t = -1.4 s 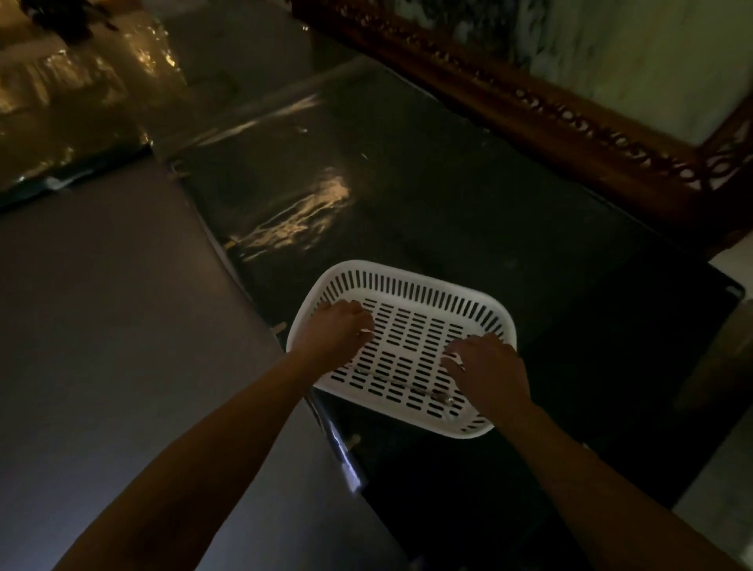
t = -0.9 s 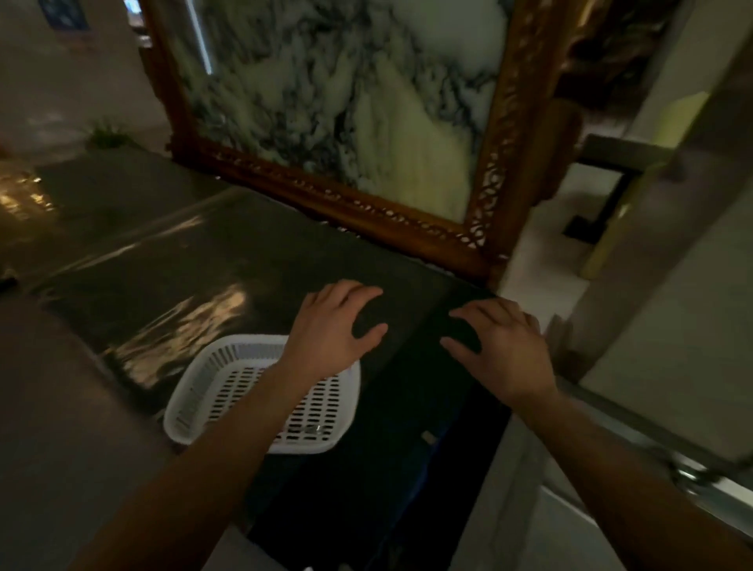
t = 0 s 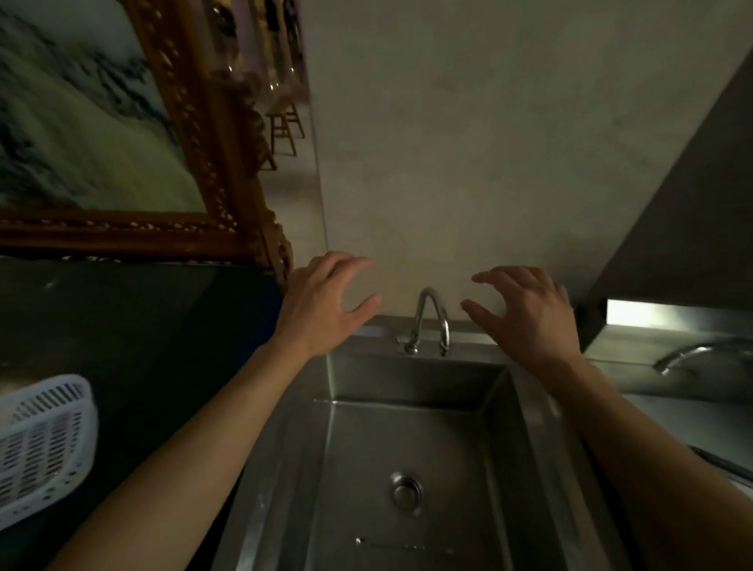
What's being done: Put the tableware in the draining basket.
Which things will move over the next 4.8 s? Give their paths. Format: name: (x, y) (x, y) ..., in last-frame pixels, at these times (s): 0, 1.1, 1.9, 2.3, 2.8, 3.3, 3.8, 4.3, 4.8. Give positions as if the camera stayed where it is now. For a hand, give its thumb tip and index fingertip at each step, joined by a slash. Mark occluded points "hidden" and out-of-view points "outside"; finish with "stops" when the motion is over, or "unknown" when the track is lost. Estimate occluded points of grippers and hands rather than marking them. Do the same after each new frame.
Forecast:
long twisted metal bar spoon: (405, 546) (405, 546) (403, 541) (406, 533) (415, 450) (426, 296) (440, 189) (426, 171) (195, 169)
left hand: (376, 296)/(367, 261) (378, 490)/(379, 482) (374, 536)/(374, 532) (372, 533)/(370, 530) (372, 450)/(371, 451) (364, 286)/(358, 290) (355, 190)/(345, 191) (323, 177)/(315, 179) (84, 183)/(77, 183)
right hand: (466, 300)/(476, 276) (452, 502)/(452, 489) (450, 562)/(446, 549) (447, 548)/(449, 543) (461, 463)/(462, 453) (512, 303)/(504, 290) (546, 200)/(537, 186) (528, 174)/(522, 164) (330, 171)/(317, 158)

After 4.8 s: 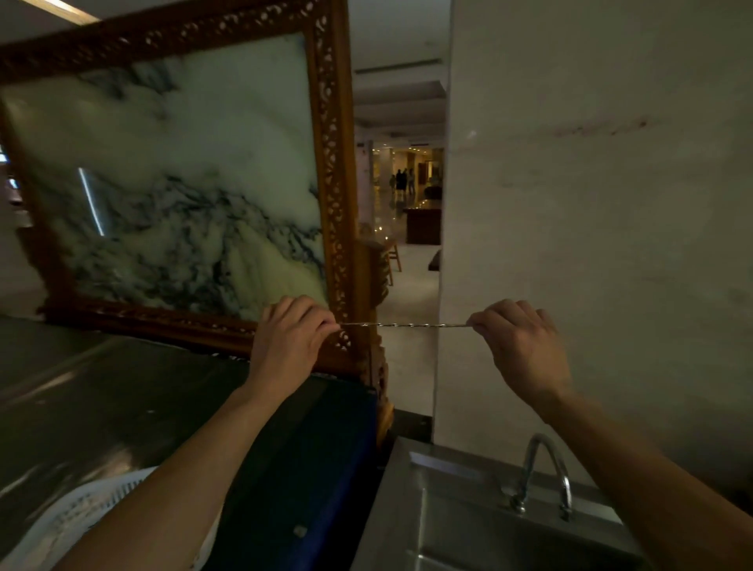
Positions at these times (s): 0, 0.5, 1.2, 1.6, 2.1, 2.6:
long twisted metal bar spoon: (404, 325) (219, 332) (102, 408) (124, 490) (136, 524) (133, 521)
left hand: (332, 326)/(329, 326) (147, 339)/(148, 342) (37, 425)/(39, 423) (66, 508)/(73, 504) (77, 559)/(89, 539) (90, 539)/(95, 527)
right hand: (485, 330)/(477, 322) (297, 337)/(288, 326) (177, 402)/(169, 397) (192, 493)/(183, 488) (188, 511)/(185, 516) (181, 498)/(186, 494)

